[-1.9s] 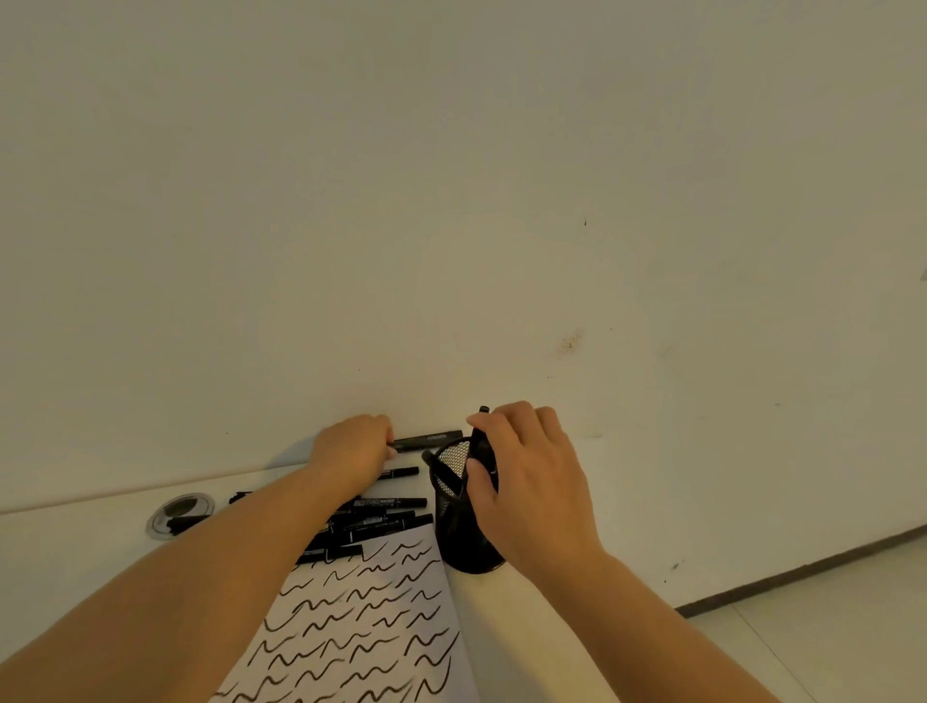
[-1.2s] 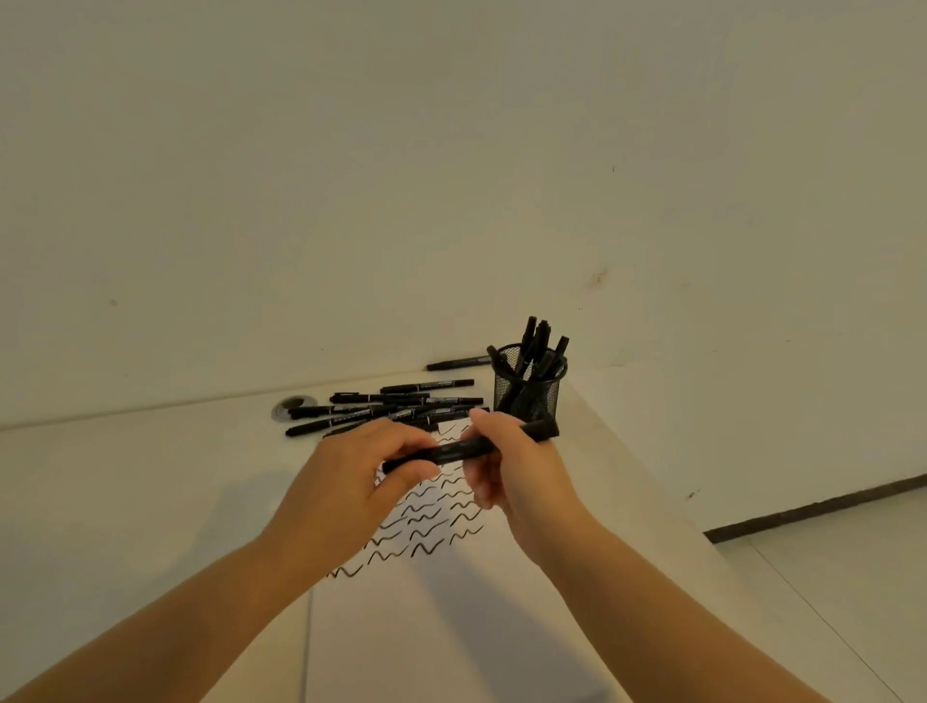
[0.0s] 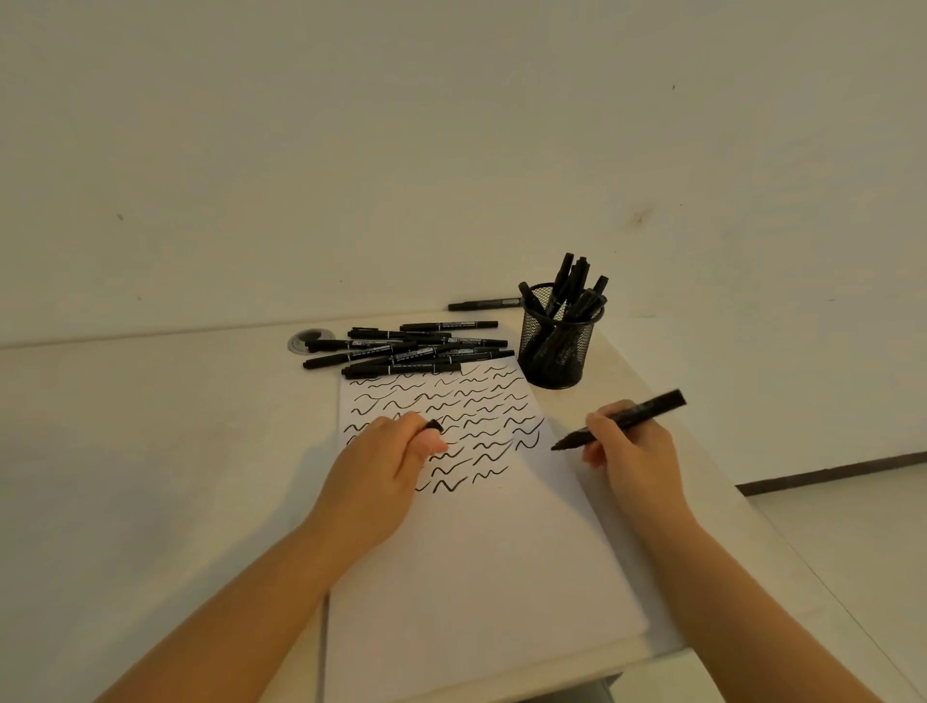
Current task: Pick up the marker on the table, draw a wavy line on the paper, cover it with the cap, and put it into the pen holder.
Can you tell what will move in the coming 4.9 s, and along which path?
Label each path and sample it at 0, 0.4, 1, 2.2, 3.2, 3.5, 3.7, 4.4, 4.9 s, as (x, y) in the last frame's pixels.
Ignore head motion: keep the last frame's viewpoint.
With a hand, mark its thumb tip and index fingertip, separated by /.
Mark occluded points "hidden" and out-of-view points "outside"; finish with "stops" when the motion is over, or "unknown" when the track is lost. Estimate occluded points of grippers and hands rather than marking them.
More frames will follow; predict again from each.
thick black marker: (620, 420) (573, 430) (629, 411) (522, 434) (533, 440) (475, 371) (463, 359) (573, 268) hidden
black marker cap: (432, 426) (435, 440) (432, 446) (445, 461) (474, 475) (415, 404) hidden hidden hidden
left hand: (432, 427)/(441, 450) (434, 440)/(441, 458) (439, 444)/(439, 458) (466, 456)/(462, 465) (474, 469)/(473, 511) (436, 394)/(442, 430) (474, 348)/(465, 369) (459, 269)/(461, 269) (472, 303)/(464, 301)
right hand: (587, 416)/(583, 426) (538, 429)/(538, 439) (589, 400)/(593, 398) (490, 406)/(490, 442) (486, 430)/(494, 462) (474, 372)/(476, 422) (474, 384)/(466, 353) (567, 253)/(575, 222) (553, 276)/(543, 257)

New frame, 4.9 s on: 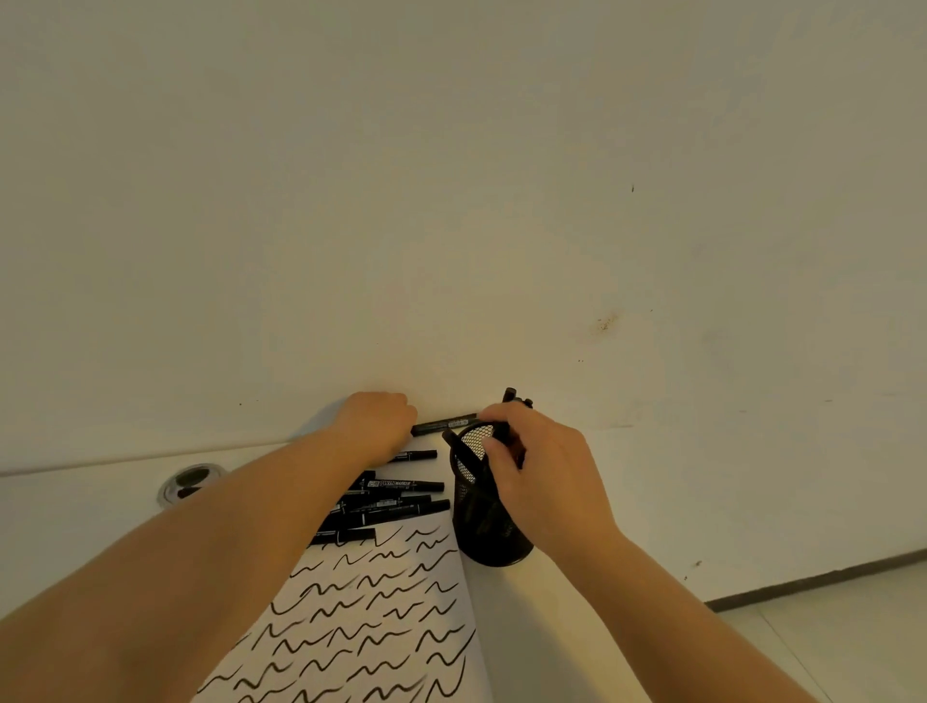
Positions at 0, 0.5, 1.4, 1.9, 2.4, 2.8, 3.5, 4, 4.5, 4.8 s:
thick black marker: (439, 425) (416, 405) outside outside outside outside outside outside outside outside
left hand: (408, 425)/(402, 419) (383, 408)/(375, 404) outside outside outside outside outside outside outside outside
right hand: (484, 430)/(473, 403) (519, 422)/(513, 391) outside outside outside outside outside outside outside outside

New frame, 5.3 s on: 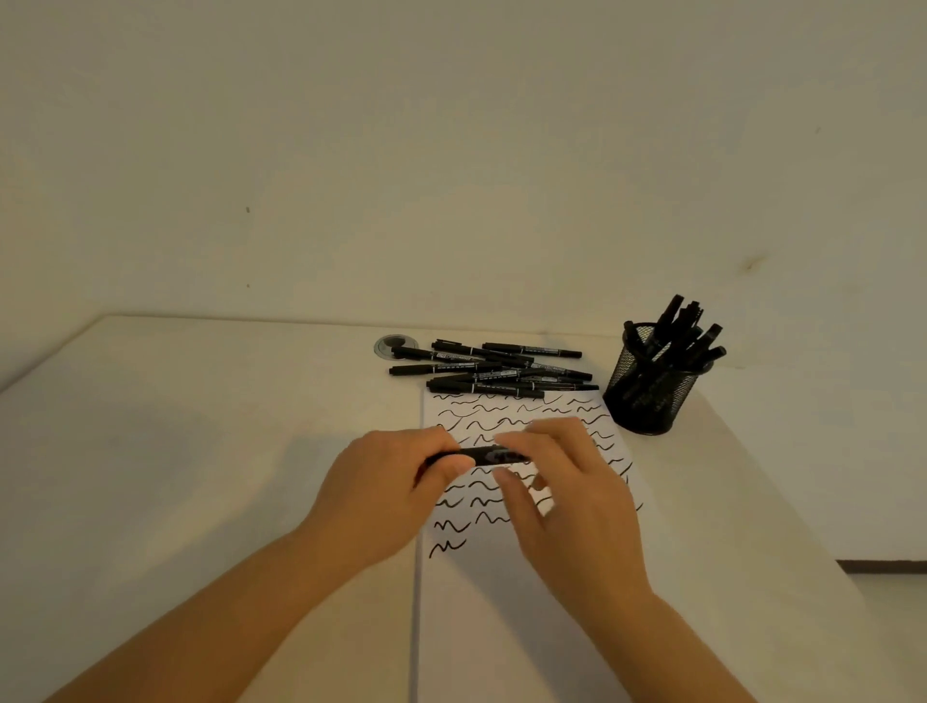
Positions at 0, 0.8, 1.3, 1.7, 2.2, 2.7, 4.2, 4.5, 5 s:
thick black marker: (495, 455) (698, 295) (673, 316) hidden hidden hidden hidden hidden hidden
slim black twin-tip marker: hidden hidden hidden (518, 375) (524, 368) (576, 348) (562, 506) (553, 514) (623, 492)
black marker cap: hidden hidden hidden hidden hidden hidden (454, 465) (456, 463) (467, 485)
left hand: (471, 451)/(462, 473) (494, 337)/(496, 344) (508, 359)/(508, 361) (501, 371)/(498, 364) (501, 359)/(498, 354) (534, 350)/(546, 356) (445, 468)/(461, 486) (447, 469)/(463, 492) (466, 485)/(457, 500)
right hand: (485, 465)/(494, 447) (693, 278)/(702, 270) (659, 313)/(666, 265) (649, 331)/(633, 319) (651, 339)/(650, 315) (569, 361)/(566, 356) (510, 514)/(513, 524) (502, 517)/(508, 530) (570, 481)/(569, 489)

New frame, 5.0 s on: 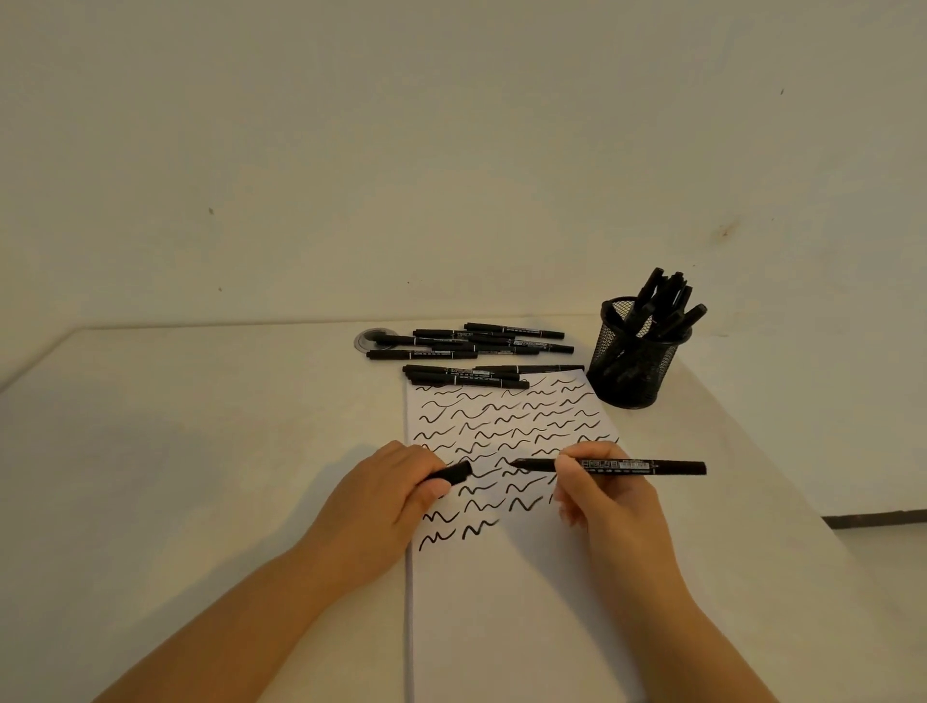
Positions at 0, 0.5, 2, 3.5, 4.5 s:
slim black twin-tip marker: (608, 467) (577, 474) (526, 396) hidden hidden
slim black twin-tip marker: (459, 373) (459, 373) hidden (491, 330) (647, 396)
black marker cap: (453, 473) (470, 489) hidden hidden hidden
left hand: (451, 473)/(445, 488) (466, 490)/(465, 499) (547, 399)/(527, 395) (455, 351)/(451, 350) (453, 430)/(454, 483)
right hand: (556, 460)/(554, 469) (549, 466)/(535, 476) (530, 409)/(533, 391) (601, 300)/(600, 280) (606, 377)/(587, 408)

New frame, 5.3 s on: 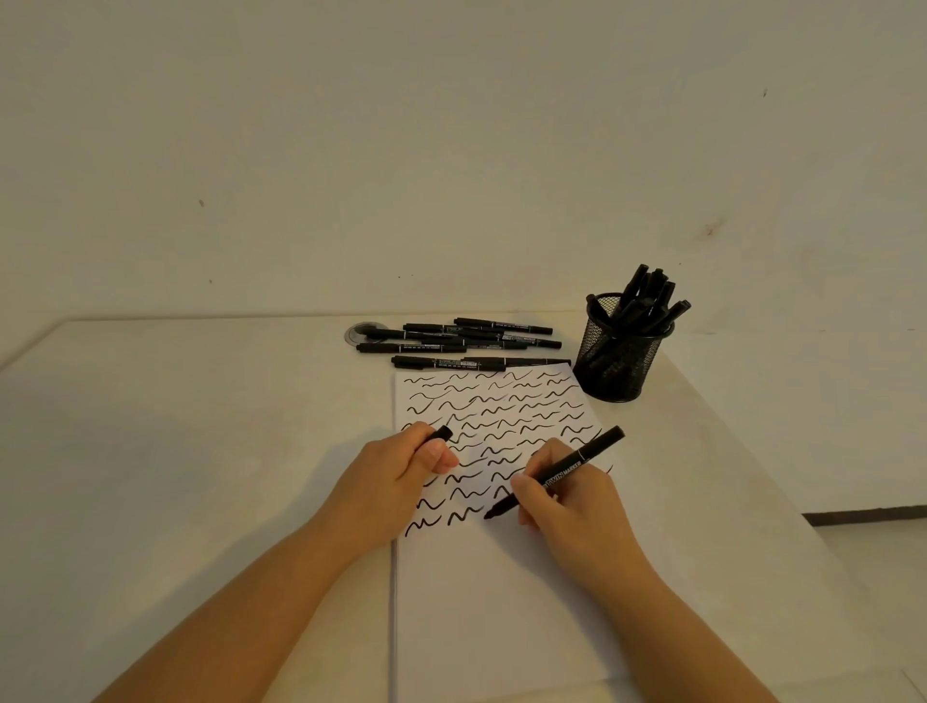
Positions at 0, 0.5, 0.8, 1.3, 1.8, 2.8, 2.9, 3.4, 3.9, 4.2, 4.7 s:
slim black twin-tip marker: (556, 471) (617, 460) (601, 452) (562, 464) (555, 474) (630, 294) (649, 266) (645, 273) hidden hidden hidden
slim black twin-tip marker: (448, 364) (448, 364) (448, 364) (448, 364) (448, 364) (448, 364) (448, 364) (450, 365) (479, 318) (536, 321) (553, 385)
black marker cap: (439, 435) (441, 438) (464, 468) (468, 479) (493, 486) hidden hidden hidden hidden hidden hidden
left hand: (438, 434)/(455, 460) (443, 439)/(456, 461) (475, 472)/(482, 466) (490, 484)/(492, 480) (496, 479)/(494, 509) (460, 336)/(468, 330) (443, 344)/(453, 335) (442, 354)/(438, 352) (450, 328)/(455, 331) (506, 349)/(516, 352) (512, 413)/(509, 435)
right hand: (512, 478)/(520, 492) (563, 451)/(571, 471) (565, 441)/(563, 454) (549, 454)/(547, 463) (530, 486)/(528, 476) (620, 287)/(623, 274) (640, 251)/(648, 241) (641, 269)/(663, 205) (611, 292)/(601, 269) (542, 301)/(526, 318) (524, 368)/(510, 395)

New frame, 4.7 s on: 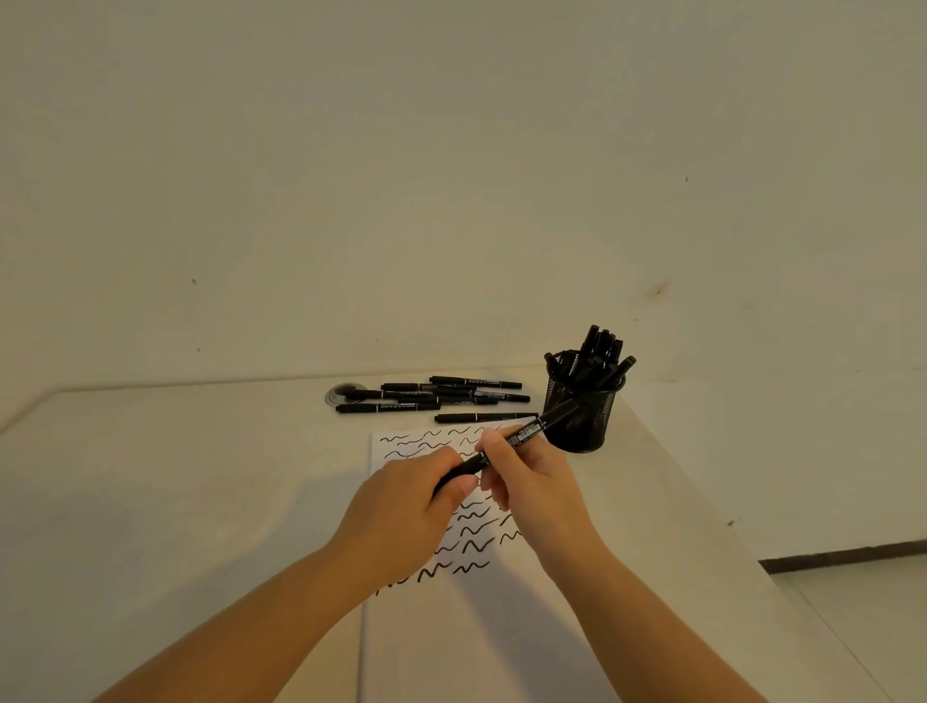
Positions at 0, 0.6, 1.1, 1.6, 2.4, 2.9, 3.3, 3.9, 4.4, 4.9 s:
slim black twin-tip marker: (510, 442) (616, 456) (576, 506) (579, 512) (556, 483) (513, 502) (508, 506) (502, 486) (479, 474) (594, 321)
black marker cap: (461, 471) (374, 476) (439, 500) (439, 502) (448, 520) (449, 524) (454, 521) (456, 501) hidden hidden
left hand: (473, 469)/(472, 491) (384, 475)/(378, 506) (448, 499)/(454, 516) (447, 502)/(455, 517) (465, 522)/(472, 517) (473, 526)/(472, 533) (466, 520)/(467, 544) (454, 492)/(460, 509) (470, 465)/(473, 463) (422, 396)/(421, 393)
right hand: (482, 427)/(471, 452) (591, 435)/(573, 465) (544, 512)/(539, 524) (545, 513)/(545, 536) (540, 468)/(525, 483) (497, 494)/(499, 503) (491, 505)/(493, 508) (499, 482)/(500, 502) (477, 496)/(477, 474) (586, 306)/(591, 298)

